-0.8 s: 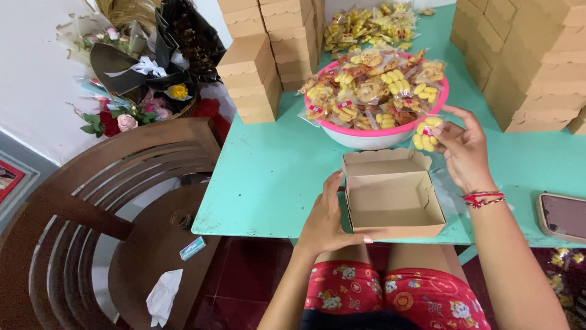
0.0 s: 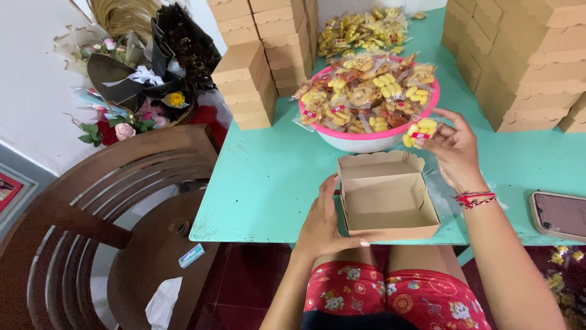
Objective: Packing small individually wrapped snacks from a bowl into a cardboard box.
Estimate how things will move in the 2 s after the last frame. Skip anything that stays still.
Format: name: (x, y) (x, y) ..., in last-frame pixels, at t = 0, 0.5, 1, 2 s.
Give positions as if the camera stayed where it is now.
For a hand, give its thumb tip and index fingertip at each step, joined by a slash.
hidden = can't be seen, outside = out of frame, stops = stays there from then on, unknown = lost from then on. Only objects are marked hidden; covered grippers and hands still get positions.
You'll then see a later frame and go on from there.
wrapped yellow snack with red label: (419, 133) (417, 135) (436, 131) (364, 208)
right hand: (417, 142)/(432, 111) (413, 144)/(428, 116) (437, 138)/(450, 117) (365, 208)/(377, 203)

